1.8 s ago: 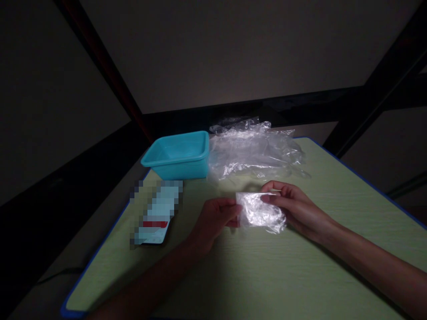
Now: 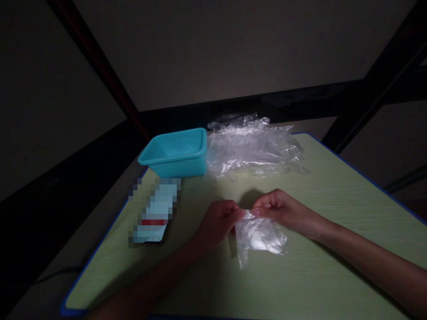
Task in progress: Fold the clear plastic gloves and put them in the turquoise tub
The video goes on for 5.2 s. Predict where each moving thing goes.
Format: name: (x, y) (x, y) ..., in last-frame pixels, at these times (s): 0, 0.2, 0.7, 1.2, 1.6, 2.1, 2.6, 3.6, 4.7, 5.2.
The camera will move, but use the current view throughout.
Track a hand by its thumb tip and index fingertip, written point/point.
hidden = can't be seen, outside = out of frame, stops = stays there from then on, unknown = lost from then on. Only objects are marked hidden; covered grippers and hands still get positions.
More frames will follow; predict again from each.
clear plastic glove: (258, 235) (255, 228) (254, 224) (254, 223) (253, 220) (248, 203) (250, 213) (241, 205) (246, 209) (247, 207)
left hand: (249, 211)/(238, 224) (246, 206)/(236, 218) (243, 204)/(233, 219) (244, 203)/(233, 215) (242, 202)/(233, 214) (236, 195)/(235, 203) (243, 205)/(239, 206) (234, 199)/(231, 206) (236, 200)/(234, 210) (201, 173)/(201, 173)
right hand: (247, 216)/(256, 222) (250, 210)/(258, 218) (249, 208)/(258, 215) (248, 208)/(256, 214) (251, 201)/(260, 212) (251, 202)/(253, 183) (253, 207)/(248, 186) (248, 219)/(239, 202) (245, 222)/(234, 203) (246, 218)/(235, 198)

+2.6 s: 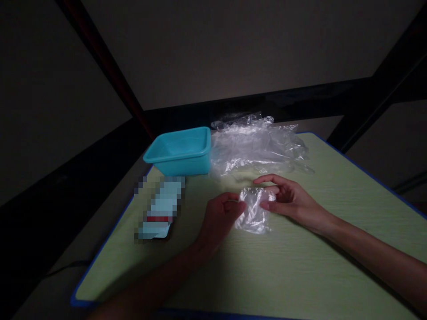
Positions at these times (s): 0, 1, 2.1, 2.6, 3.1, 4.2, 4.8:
clear plastic glove: (254, 211) (246, 203) (250, 207) (251, 205) (248, 205) (245, 202) (245, 202)
left hand: (247, 203)/(243, 204) (238, 197)/(235, 204) (240, 198)/(238, 208) (206, 171)/(206, 171) (186, 166)/(183, 162) (187, 162)/(180, 162) (184, 166)/(181, 171)
right hand: (258, 205)/(253, 185) (253, 217)/(243, 200) (249, 219)/(238, 201) (250, 216)/(239, 196) (249, 214)/(241, 201) (245, 213)/(238, 200) (244, 212)/(238, 202)

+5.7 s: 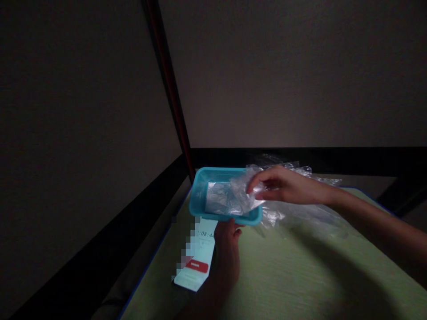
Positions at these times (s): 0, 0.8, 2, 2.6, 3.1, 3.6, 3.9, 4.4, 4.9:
clear plastic glove: (246, 191) (231, 201) stops
right hand: (254, 198)/(248, 198) (238, 205)/(221, 196) (236, 193)/(224, 189) (238, 193)/(233, 196) (238, 190)/(231, 191) (249, 214)/(238, 219) (237, 213)/(235, 209) stops

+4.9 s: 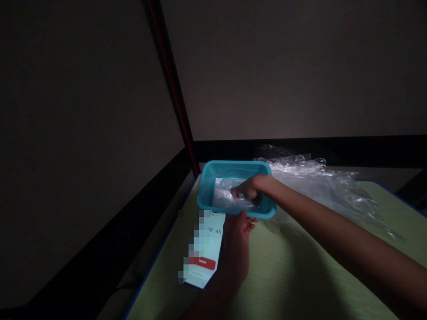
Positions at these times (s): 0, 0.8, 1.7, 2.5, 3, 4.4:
turquoise plastic tub: (237, 188) (237, 189) (236, 188) (234, 190) (224, 189) (228, 188)
left hand: (247, 211)/(243, 208) (249, 209)/(244, 210) (251, 210)/(240, 212) (240, 208)/(237, 207) (235, 205)/(227, 202) (323, 275)/(309, 256)
right hand: (242, 209)/(241, 206) (246, 203)/(239, 198) (236, 193)/(234, 187) (284, 180)/(272, 179) (344, 222)/(324, 218) (336, 279)/(312, 259)

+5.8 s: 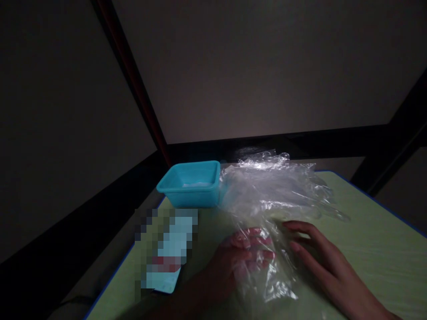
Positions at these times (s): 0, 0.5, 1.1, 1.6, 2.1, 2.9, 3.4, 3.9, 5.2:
clear plastic glove: (262, 258) (269, 267) (275, 269) (278, 272) (284, 273) (298, 281) (299, 281) (292, 280) (307, 311)
left hand: (261, 257)/(261, 235) (263, 276)/(276, 252) (259, 267)/(262, 244) (247, 244)/(245, 234) (249, 237)/(249, 239) (246, 245)/(237, 223) (243, 247)/(235, 223) (241, 245)/(233, 224) (249, 265)/(249, 230)
right hand: (291, 241)/(283, 232) (285, 243)/(279, 229) (285, 246)/(286, 243) (290, 245)/(288, 240) (287, 237)/(290, 246) (293, 234)/(303, 236) (311, 219)/(317, 197) outside/(265, 289) (295, 269)/(275, 247)

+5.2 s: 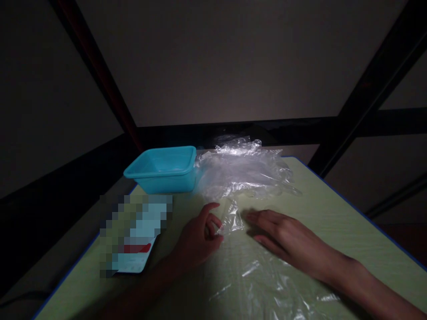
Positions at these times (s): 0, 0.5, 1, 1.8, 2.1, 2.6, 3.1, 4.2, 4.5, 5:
clear plastic glove: (262, 265) (260, 272) (259, 268) (268, 277) (274, 280) (269, 281) (273, 285) (271, 279) (269, 277) (267, 280)
left hand: (219, 238)/(221, 209) (221, 241)/(228, 212) (215, 227)/(219, 212) (239, 270)/(236, 229) (240, 270)/(236, 229) (232, 262)/(238, 227) (247, 296)/(243, 239) outside (217, 234)/(221, 220) (215, 236)/(217, 230)
right hand: (255, 235)/(242, 220) (247, 229)/(228, 208) (250, 224)/(243, 216) (241, 255)/(231, 216) (246, 235)/(239, 204) (258, 217)/(247, 208) (242, 246)/(233, 217) (255, 224)/(246, 221) (252, 221)/(246, 204) (254, 222)/(249, 203)

